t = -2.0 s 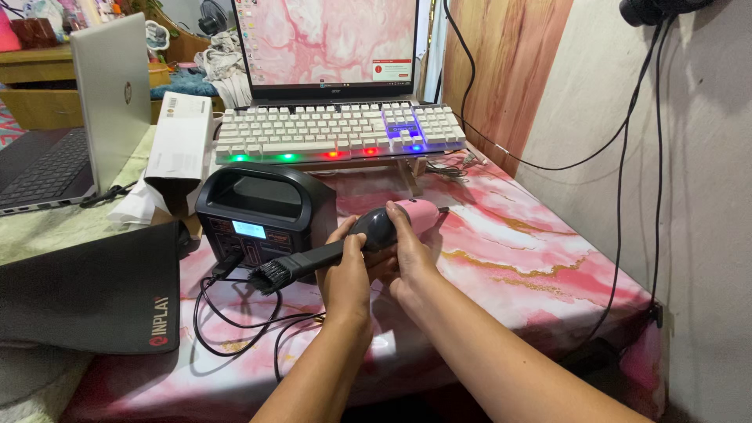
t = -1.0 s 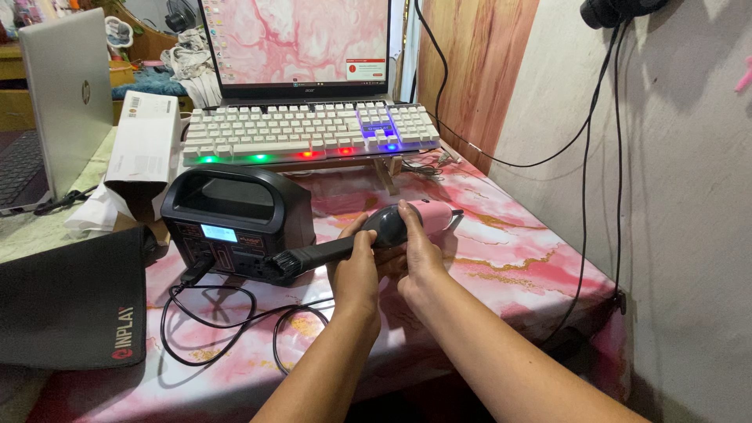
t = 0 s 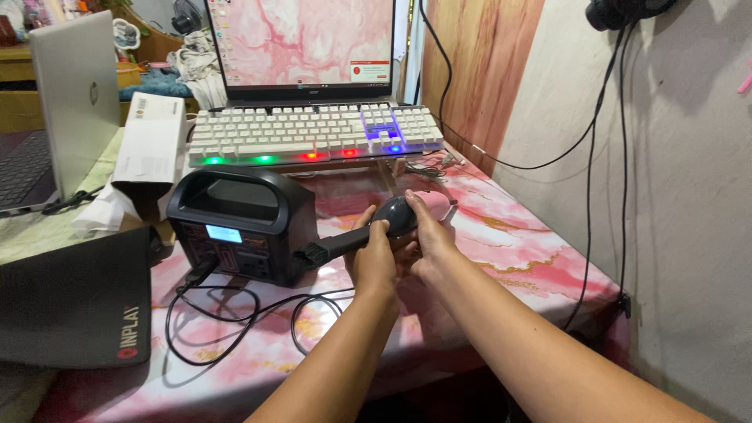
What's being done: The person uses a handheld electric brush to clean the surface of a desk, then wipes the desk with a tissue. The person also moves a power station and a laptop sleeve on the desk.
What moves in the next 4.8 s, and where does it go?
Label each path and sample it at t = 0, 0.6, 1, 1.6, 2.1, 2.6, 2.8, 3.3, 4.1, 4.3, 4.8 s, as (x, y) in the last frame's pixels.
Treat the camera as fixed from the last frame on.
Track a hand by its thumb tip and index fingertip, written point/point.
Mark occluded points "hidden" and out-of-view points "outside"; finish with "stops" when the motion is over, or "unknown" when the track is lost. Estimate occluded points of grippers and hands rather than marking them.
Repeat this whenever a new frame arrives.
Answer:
pink and black handheld electric brush vacuum: (397, 216) (435, 211) (414, 213) (275, 260) (352, 223) (486, 192) (510, 190) (490, 186) (461, 159) (445, 157) (465, 159)
left hand: (381, 222)/(374, 206) (422, 214)/(417, 198) (379, 222)/(386, 207) (214, 277)/(229, 249) (293, 219)/(319, 209) (405, 160)/(424, 178) (423, 165)/(432, 188) (411, 232)/(414, 237) (486, 187)/(443, 126) (467, 172)/(445, 131) (461, 179)/(473, 144)
right hand: (410, 191)/(408, 219) (451, 185)/(442, 212) (473, 207)/(447, 234) (330, 229)/(309, 255) (417, 213)/(392, 237) (537, 214)/(511, 204) (521, 205)/(528, 191) (481, 194)/(507, 183) (448, 167)/(466, 137) (442, 176)/(452, 133) (474, 243)/(493, 221)

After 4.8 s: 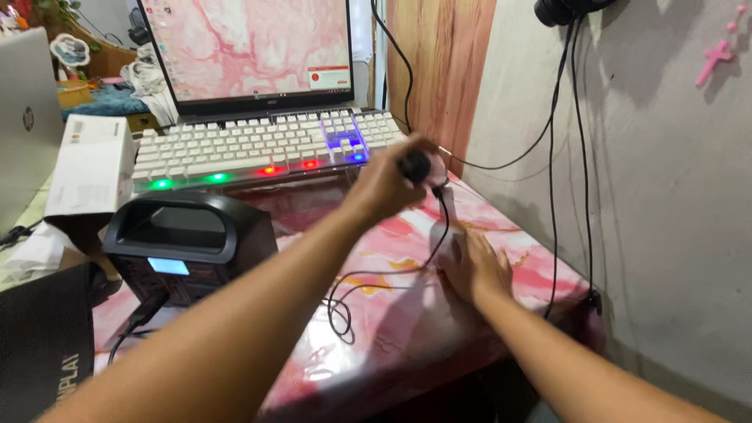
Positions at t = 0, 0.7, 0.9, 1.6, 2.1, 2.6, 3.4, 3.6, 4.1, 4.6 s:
pink and black handheld electric brush vacuum: (423, 169) (433, 166) (437, 162) (377, 178) (401, 176) (399, 236) (406, 218) (405, 210) (404, 209) (408, 202)
left hand: (420, 190)/(431, 152) (424, 182)/(449, 151) (429, 180)/(449, 150) (373, 188)/(354, 144) (400, 98)/(366, 114) (413, 280)/(379, 256) (410, 242)/(400, 220) (409, 237)/(400, 215) (414, 209)/(408, 205) (417, 214)/(411, 224)
right hand: (442, 254)/(462, 229) (433, 252)/(451, 227) (437, 253)/(453, 227) (474, 222)/(489, 212) (385, 214)/(395, 212) (417, 218)/(383, 238) (430, 245)/(411, 242) (445, 238)/(415, 243) (423, 240)/(404, 244) (418, 243)/(409, 247)

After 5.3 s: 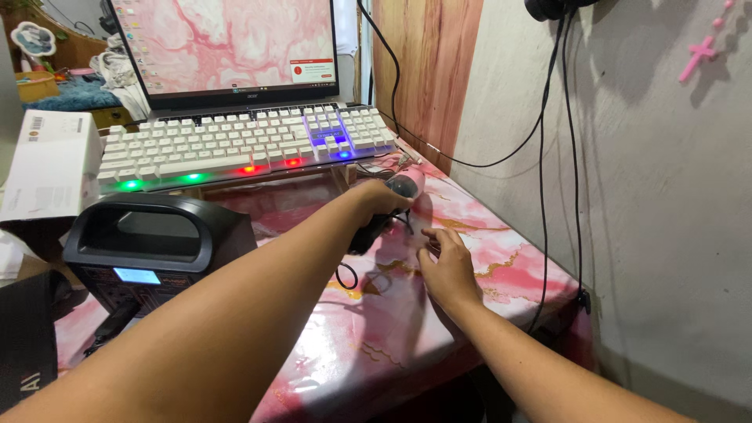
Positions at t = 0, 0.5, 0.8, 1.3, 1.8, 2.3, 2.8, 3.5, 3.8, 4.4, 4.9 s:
pink and black handheld electric brush vacuum: (399, 192) (403, 195) (407, 194) (410, 201) (412, 204) (411, 192) (411, 188) (401, 197) (366, 215) (364, 212) (374, 211)
left hand: (413, 205)/(400, 212) (416, 211)/(398, 219) (417, 213)/(398, 221) (417, 218)/(395, 226) (422, 218)/(402, 226) (428, 199)/(427, 207) (425, 193)/(420, 197) (413, 208)/(408, 219) (381, 229)/(375, 233) (383, 223)/(378, 234) (391, 228)/(393, 228)

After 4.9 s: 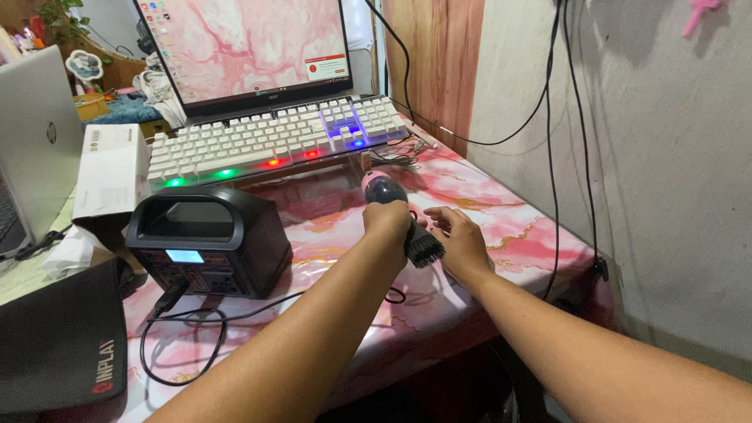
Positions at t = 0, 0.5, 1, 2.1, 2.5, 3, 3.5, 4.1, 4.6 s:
pink and black handheld electric brush vacuum: (384, 194) (387, 196) (392, 190) (408, 185) (409, 162) (412, 157) (415, 169) stops
left hand: (401, 209)/(404, 209) (404, 215)/(383, 214) (413, 204)/(383, 208) (425, 200)/(426, 204) (417, 168)/(418, 168) (418, 161)/(424, 165) (419, 174)/(423, 177) (418, 190)/(422, 193) (422, 183)/(423, 187)

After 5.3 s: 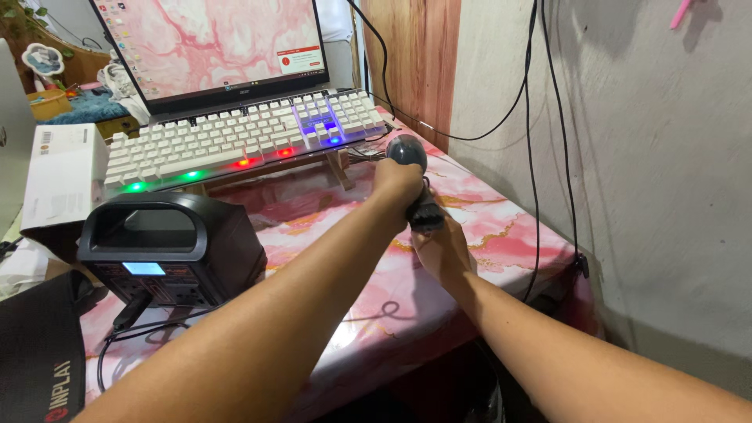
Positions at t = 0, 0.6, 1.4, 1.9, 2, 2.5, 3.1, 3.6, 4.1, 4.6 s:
pink and black handheld electric brush vacuum: (407, 155) (367, 187) (355, 184) (361, 180) (361, 179) (359, 177) (370, 166) (372, 163) (384, 164) (394, 150)
left hand: (415, 171)/(414, 175) (374, 207)/(373, 198) (353, 208)/(348, 196) (360, 201)/(353, 192) (362, 201)/(354, 188) (359, 196)/(351, 186) (374, 181)/(372, 180) (374, 176)/(375, 183) (387, 173)/(389, 179) (399, 162)/(399, 165)
right hand: (415, 223)/(419, 203) (426, 182)/(422, 179) (410, 116)/(395, 134) (419, 117)/(399, 136) (420, 118)/(400, 135) (418, 117)/(399, 133) (417, 119)/(397, 132) (424, 132)/(411, 141) (425, 179)/(425, 169) (424, 181)/(421, 170)

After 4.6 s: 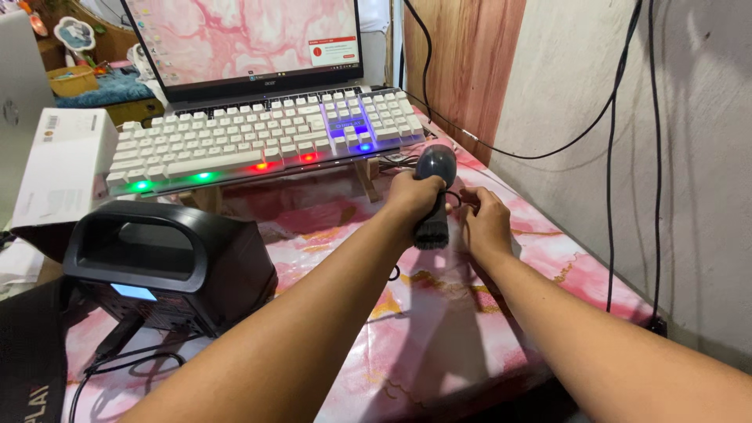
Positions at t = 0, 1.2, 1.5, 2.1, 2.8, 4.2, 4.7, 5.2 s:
pink and black handheld electric brush vacuum: (436, 168) (454, 170) (430, 180) (424, 196) (420, 199) (419, 189) (408, 180) (408, 178)
left hand: (441, 183)/(440, 185) (464, 190)/(445, 188) (447, 194)/(449, 198) (384, 284)/(370, 260) (382, 295)/(372, 264) (399, 290)/(392, 278) (391, 280)/(385, 268) (391, 281)/(386, 264)
right hand: (466, 205)/(464, 192) (472, 189)/(468, 193) (456, 181)/(430, 211) (431, 182)/(416, 213) (432, 182)/(407, 205) (430, 179)/(410, 203) (418, 168)/(396, 184) (420, 165)/(397, 181)

